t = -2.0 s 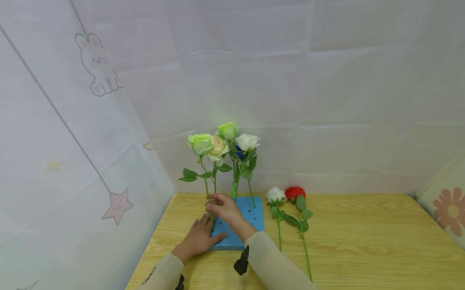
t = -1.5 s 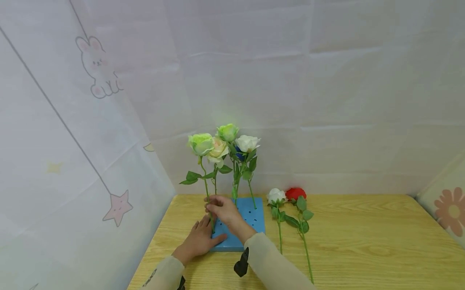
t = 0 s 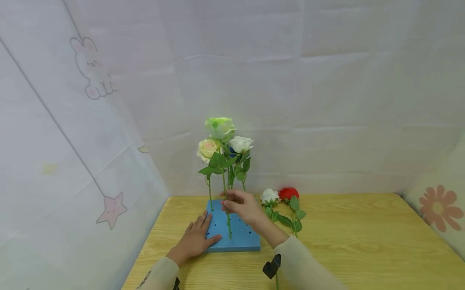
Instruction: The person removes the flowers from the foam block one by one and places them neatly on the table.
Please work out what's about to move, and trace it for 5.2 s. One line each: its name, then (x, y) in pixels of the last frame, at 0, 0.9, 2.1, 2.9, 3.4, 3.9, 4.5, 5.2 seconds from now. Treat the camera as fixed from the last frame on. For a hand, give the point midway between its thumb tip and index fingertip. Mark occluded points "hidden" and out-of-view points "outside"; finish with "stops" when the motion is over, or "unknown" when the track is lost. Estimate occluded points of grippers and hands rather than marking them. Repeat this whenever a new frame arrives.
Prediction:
light green rose: (223, 168) (263, 170) (303, 188) (316, 202) (323, 209) (324, 215) (321, 218) (320, 223)
right hand: (216, 198) (255, 206) (300, 222) (315, 237) (322, 244) (325, 247) (323, 248) (321, 252)

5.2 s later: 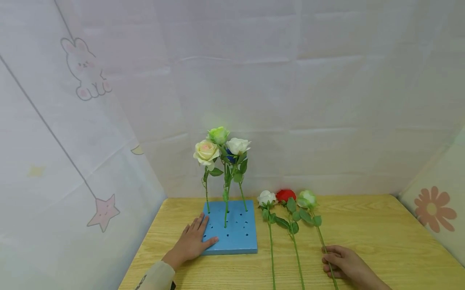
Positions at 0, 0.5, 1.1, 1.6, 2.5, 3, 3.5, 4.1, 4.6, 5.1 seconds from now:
right hand: (318, 254) (316, 249) (297, 224) (275, 215) (252, 208) (243, 204) (233, 202) (223, 203) (221, 203) (217, 207)

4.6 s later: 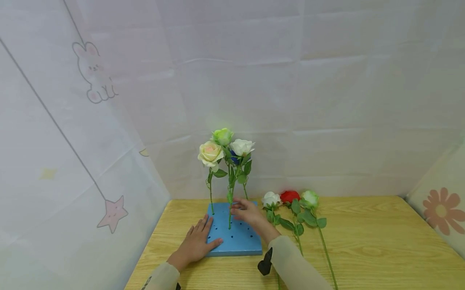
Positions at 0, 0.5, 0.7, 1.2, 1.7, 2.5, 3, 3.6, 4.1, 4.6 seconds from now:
white rose: (235, 180) (236, 181) (236, 181) (233, 175) (236, 173) (258, 174) (273, 182) (297, 184) (312, 189) (325, 195)
right hand: (225, 204) (222, 208) (221, 208) (220, 204) (225, 203) (250, 210) (268, 218) (293, 220) (309, 225) (324, 232)

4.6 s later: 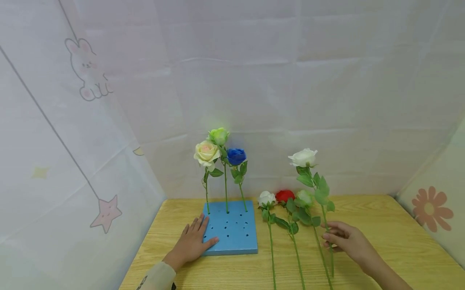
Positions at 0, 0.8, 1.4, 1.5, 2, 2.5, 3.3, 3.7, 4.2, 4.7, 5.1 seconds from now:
white rose: (320, 194) (335, 203) (341, 211) (342, 212) (341, 219) (340, 221) (341, 224) (338, 224) (335, 221) stops
right hand: (318, 230) (333, 241) (341, 248) (342, 249) (342, 253) (339, 255) (338, 255) (337, 255) (341, 251) (331, 232) (314, 219)

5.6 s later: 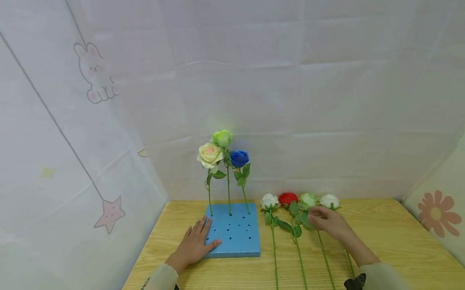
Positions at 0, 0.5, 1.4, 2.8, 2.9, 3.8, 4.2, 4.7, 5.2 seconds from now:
right hand: (302, 212) (285, 206) (265, 199) (245, 194) (243, 194) (237, 196) stops

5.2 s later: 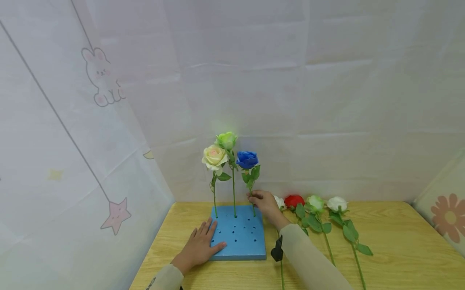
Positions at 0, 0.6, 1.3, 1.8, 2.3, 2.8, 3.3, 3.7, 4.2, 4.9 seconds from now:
blue rose: (250, 184) (249, 184) (255, 171) (267, 175) (280, 183) (302, 191) (326, 195) (340, 201) (353, 206) (368, 212)
right hand: (242, 197) (242, 197) (246, 185) (258, 189) (272, 198) (293, 205) (314, 211) (329, 216) (347, 223) (358, 230)

